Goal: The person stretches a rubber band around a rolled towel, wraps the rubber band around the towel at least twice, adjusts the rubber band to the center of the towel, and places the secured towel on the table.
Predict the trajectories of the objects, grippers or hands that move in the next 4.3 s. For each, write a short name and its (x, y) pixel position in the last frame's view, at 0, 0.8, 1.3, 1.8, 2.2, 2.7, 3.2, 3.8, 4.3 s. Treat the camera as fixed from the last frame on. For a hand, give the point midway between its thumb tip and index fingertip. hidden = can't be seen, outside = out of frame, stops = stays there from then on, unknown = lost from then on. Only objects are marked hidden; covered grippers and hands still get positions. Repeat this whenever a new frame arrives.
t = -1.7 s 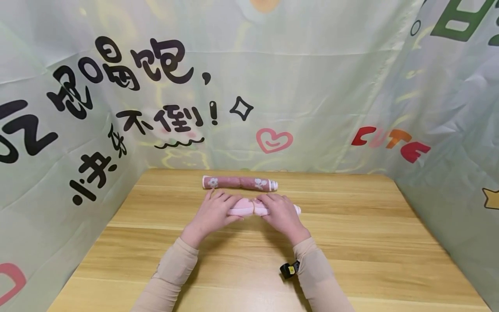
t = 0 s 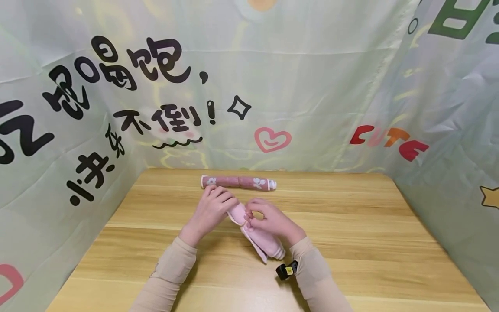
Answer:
light pink rolled towel: (246, 222) (244, 212) (247, 208) (248, 209) (247, 209) (248, 208) (247, 204) (248, 204) (243, 205)
thin brown rubber band: (245, 222) (247, 214) (251, 209) (251, 209) (248, 210) (251, 208) (250, 204) stops
right hand: (253, 222) (251, 215) (256, 213) (258, 212) (253, 210) (256, 207) (254, 206) (259, 212) (258, 211)

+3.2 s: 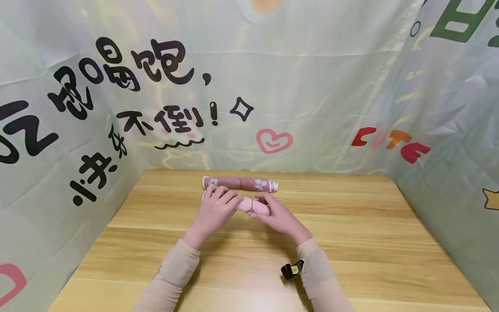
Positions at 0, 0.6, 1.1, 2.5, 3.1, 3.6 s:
light pink rolled towel: (249, 205) (250, 205) (245, 206) (236, 196) (233, 192) hidden
thin brown rubber band: (252, 205) (252, 205) (248, 206) (240, 196) (236, 192) hidden
left hand: (243, 200) (243, 201) (235, 203) (220, 195) (219, 190) unknown
right hand: (256, 207) (261, 213) (260, 212) (259, 198) (258, 195) unknown

